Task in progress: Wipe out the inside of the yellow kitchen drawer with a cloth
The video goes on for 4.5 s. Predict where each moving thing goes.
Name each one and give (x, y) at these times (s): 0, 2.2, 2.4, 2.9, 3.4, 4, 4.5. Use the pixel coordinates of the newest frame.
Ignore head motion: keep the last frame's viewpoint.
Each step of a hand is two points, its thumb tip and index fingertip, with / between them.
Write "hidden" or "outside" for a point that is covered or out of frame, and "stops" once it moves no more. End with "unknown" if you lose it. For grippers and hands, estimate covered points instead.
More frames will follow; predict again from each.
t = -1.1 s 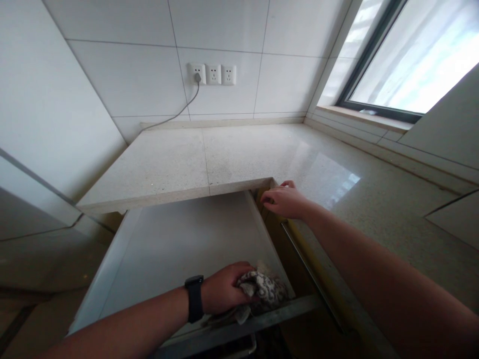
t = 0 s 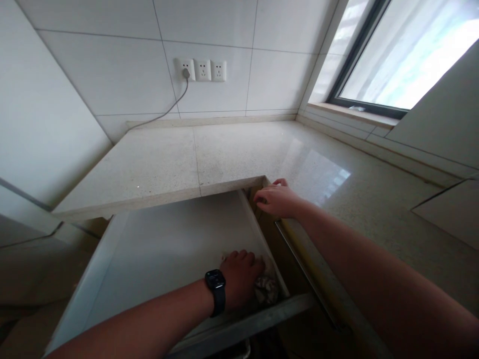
brown and white patterned cloth: (266, 285) (242, 216) (241, 228) (256, 279) (257, 286) (213, 224) (261, 281)
left hand: (252, 288)/(260, 269) (237, 210)/(237, 201) (238, 226)/(240, 215) (247, 288)/(254, 270) (251, 304)/(259, 270) (213, 231)/(213, 215) (258, 303)/(256, 267)

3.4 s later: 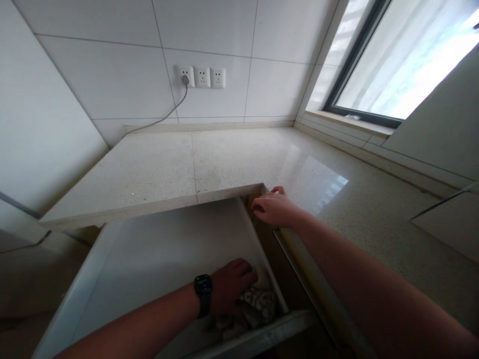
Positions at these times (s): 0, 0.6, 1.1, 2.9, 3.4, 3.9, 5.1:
brown and white patterned cloth: (254, 300) (209, 232) (257, 294) (187, 220) (208, 215) (232, 227) (217, 259)
left hand: (246, 320)/(255, 283) (209, 240)/(209, 223) (254, 319)/(252, 279) (189, 217)/(185, 205) (213, 210)/(208, 201) (232, 236)/(230, 220) (211, 269)/(214, 249)

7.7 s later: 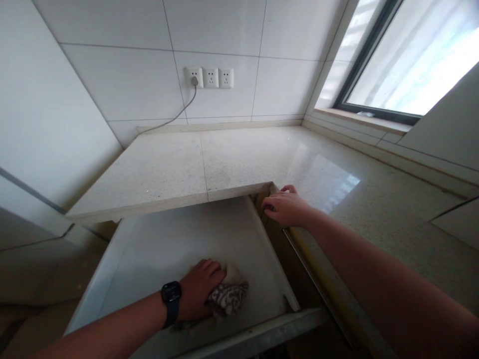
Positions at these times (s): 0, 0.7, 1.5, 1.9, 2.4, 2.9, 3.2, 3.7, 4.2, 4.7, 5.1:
brown and white patterned cloth: (228, 293) (239, 286) (240, 294) (199, 239) (246, 299) (212, 245) (246, 291) (218, 246) (247, 295) (218, 243) (235, 265)
left hand: (212, 305)/(224, 277) (227, 300)/(234, 273) (227, 306)/(236, 277) (197, 245)/(198, 229) (234, 315)/(241, 281) (207, 253)/(209, 235) (232, 307)/(239, 276) (212, 259)/(216, 239) (236, 310)/(242, 277) (213, 256)/(215, 238) (226, 282)/(230, 256)

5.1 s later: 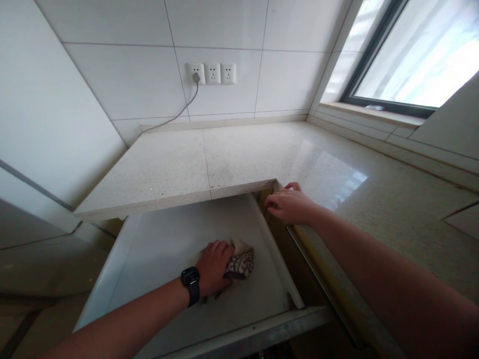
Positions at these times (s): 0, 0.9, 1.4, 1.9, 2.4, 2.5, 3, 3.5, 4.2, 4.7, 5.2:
brown and white patterned cloth: (239, 262) (231, 257) (231, 228) (263, 300) (217, 211) (213, 209) (243, 213) (226, 218) (243, 255) (235, 301) (173, 291)
left hand: (230, 279)/(234, 254) (224, 272)/(225, 251) (230, 242)/(228, 225) (252, 308)/(256, 275) (221, 210)/(219, 198) (218, 205)/(217, 194) (242, 220)/(239, 206) (226, 225)/(225, 211) (231, 270)/(239, 245) (218, 318)/(233, 282) (147, 304)/(173, 270)

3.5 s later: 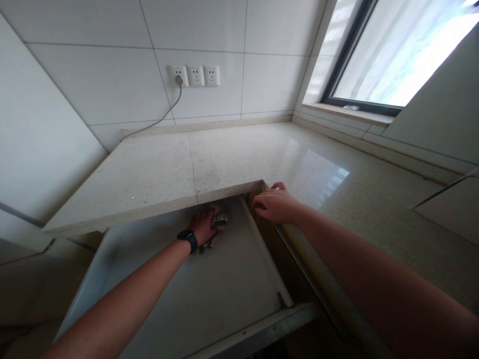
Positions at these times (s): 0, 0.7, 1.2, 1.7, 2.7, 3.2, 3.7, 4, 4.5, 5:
brown and white patterned cloth: (216, 221) (234, 259) (227, 307) (162, 304) (185, 259) (193, 242) (208, 253) (173, 231) (206, 280) (178, 286)
left hand: (216, 229)/(214, 214) (222, 275)/(230, 248) (210, 328)/(225, 288) (133, 322)/(161, 281) unknown
right hand: (258, 209)/(257, 209) (258, 209)/(257, 210) (258, 208)/(257, 209) (259, 209)/(258, 210) (259, 209)/(258, 210) (259, 209)/(258, 210) (259, 210)/(258, 210) (259, 210)/(258, 210) (239, 223)/(235, 218) (182, 311)/(165, 258)

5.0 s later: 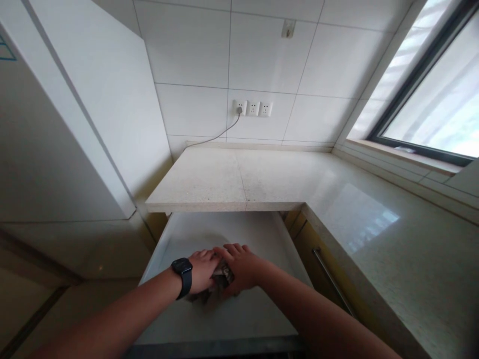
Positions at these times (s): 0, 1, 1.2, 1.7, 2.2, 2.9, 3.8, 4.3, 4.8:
brown and white patterned cloth: (222, 276) (201, 268) (230, 228) (186, 270) (207, 219) (164, 227) (126, 290) (147, 258) (156, 237)
left hand: (215, 285)/(221, 260) outside/(203, 332) outside/(203, 325) outside/(202, 326) (187, 338)/(201, 325) (193, 331)/(196, 325) (197, 326)/(199, 321) (198, 331)/(200, 323) (192, 329)/(200, 322)
right hand: (226, 298)/(214, 249) (211, 288)/(194, 267) (237, 241)/(230, 224) (200, 284)/(183, 267) (209, 228)/(207, 213) (176, 235)/(167, 221) (121, 310)/(126, 292) (135, 266)/(144, 255) (149, 252)/(149, 240)

